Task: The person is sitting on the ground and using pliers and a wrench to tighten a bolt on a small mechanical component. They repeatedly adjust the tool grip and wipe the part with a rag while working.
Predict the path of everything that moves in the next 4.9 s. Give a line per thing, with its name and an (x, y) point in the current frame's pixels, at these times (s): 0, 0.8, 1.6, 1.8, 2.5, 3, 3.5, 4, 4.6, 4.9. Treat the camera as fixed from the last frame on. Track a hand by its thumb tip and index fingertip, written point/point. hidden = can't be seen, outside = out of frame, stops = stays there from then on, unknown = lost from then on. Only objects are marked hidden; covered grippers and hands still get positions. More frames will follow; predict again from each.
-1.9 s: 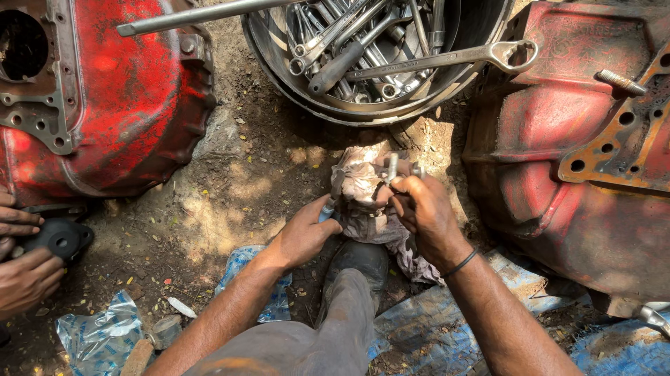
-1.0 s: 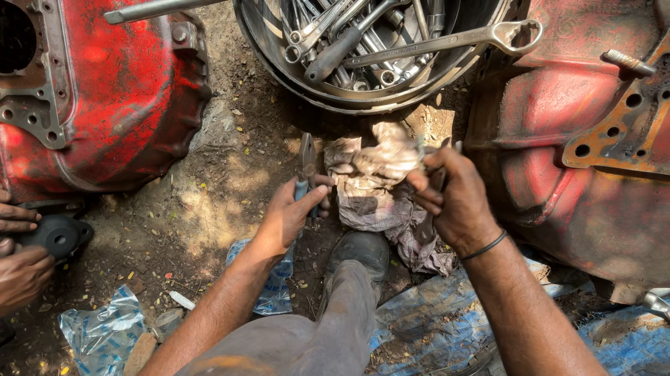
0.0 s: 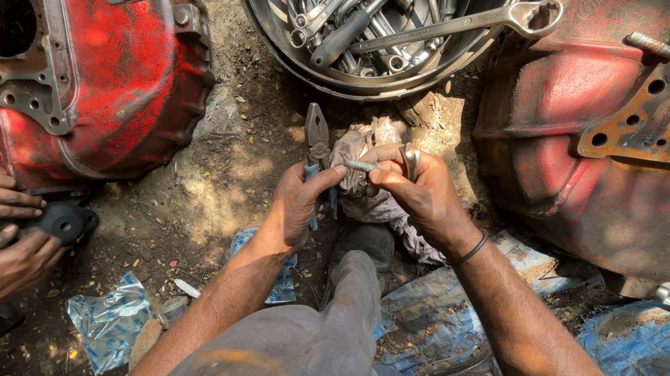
blue-handled pliers: (319, 155) (309, 146) (314, 152) (313, 156) (306, 157) (323, 155) (352, 178) (345, 185) stops
steel wrench: (411, 164) (409, 169) (403, 173) (403, 172) (387, 192) (397, 183) (432, 169) (429, 165) (421, 170) (421, 173)
threaded bolt: (360, 166) (358, 178) (359, 174) (358, 170) (351, 171) (364, 175) (396, 159) (389, 157) (369, 170) (366, 172)
left hand: (338, 171)/(344, 170) (344, 176)/(342, 161) (344, 187)/(348, 166) (349, 193)/(349, 165) (345, 178)/(343, 163) (348, 182)/(349, 175) (354, 195)/(340, 182) (347, 200)/(333, 187) (349, 200)/(336, 173) (338, 206)/(336, 169)
right hand: (375, 173)/(365, 166) (374, 180)/(365, 176) (369, 182)/(366, 151) (367, 179)/(369, 160) (357, 188)/(366, 163) (366, 185)/(374, 169) (403, 167)/(410, 156) (396, 164)/(399, 155) (382, 177)/(379, 170) (379, 182)/(376, 169)

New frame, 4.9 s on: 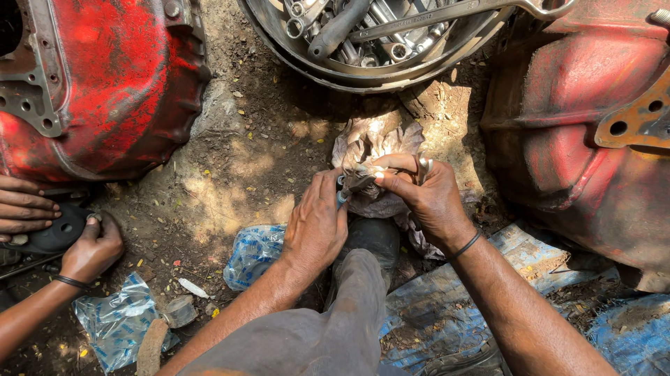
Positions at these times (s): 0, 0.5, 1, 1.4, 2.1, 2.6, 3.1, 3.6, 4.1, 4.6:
blue-handled pliers: (347, 184) (346, 188) (345, 190) (346, 188) (350, 188) (356, 194) (363, 201) (375, 170) (388, 158) (394, 158)
steel wrench: (422, 169) (414, 172) (416, 171) (414, 169) (416, 166) (445, 159) (431, 168) (425, 168) (420, 160) (431, 163)
dirty pinkish rag: (377, 162) (377, 162) (377, 162) (377, 162) (377, 162) (380, 174) (393, 168) stops
left hand: (339, 206)/(335, 169) (343, 202)/(336, 176) (344, 202)/(336, 181) (348, 200)/(337, 183) (360, 201)/(350, 187) (387, 205)/(378, 198) (398, 217)/(387, 225) (395, 192)/(397, 174) (401, 182)/(396, 181) (400, 185)/(401, 188)
right hand: (380, 180)/(375, 167) (374, 179)/(371, 166) (371, 182)/(370, 167) (371, 180)/(371, 167) (373, 179)/(374, 168) (401, 161)/(397, 146) (379, 184)/(388, 155) (382, 181)/(394, 171) (386, 172)/(414, 179) (396, 177)/(407, 169)

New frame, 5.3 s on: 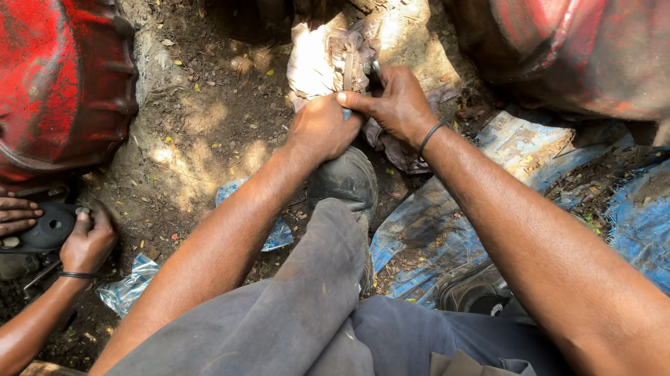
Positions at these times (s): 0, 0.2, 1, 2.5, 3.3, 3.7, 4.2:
blue-handled pliers: (348, 84) (350, 82) (357, 84) (358, 91) stops
steel wrench: (376, 70) (379, 72) (386, 77) outside (389, 13) outside (374, 120)
left hand: (358, 114)/(346, 111) (358, 116)/(345, 112) (357, 114)/(353, 113) (368, 108)/(348, 116) stops
right hand: (340, 101)/(366, 92) (341, 101)/(359, 88) (344, 96)/(368, 98) outside outside (388, 3)/(384, 19) (349, 170)/(368, 134)

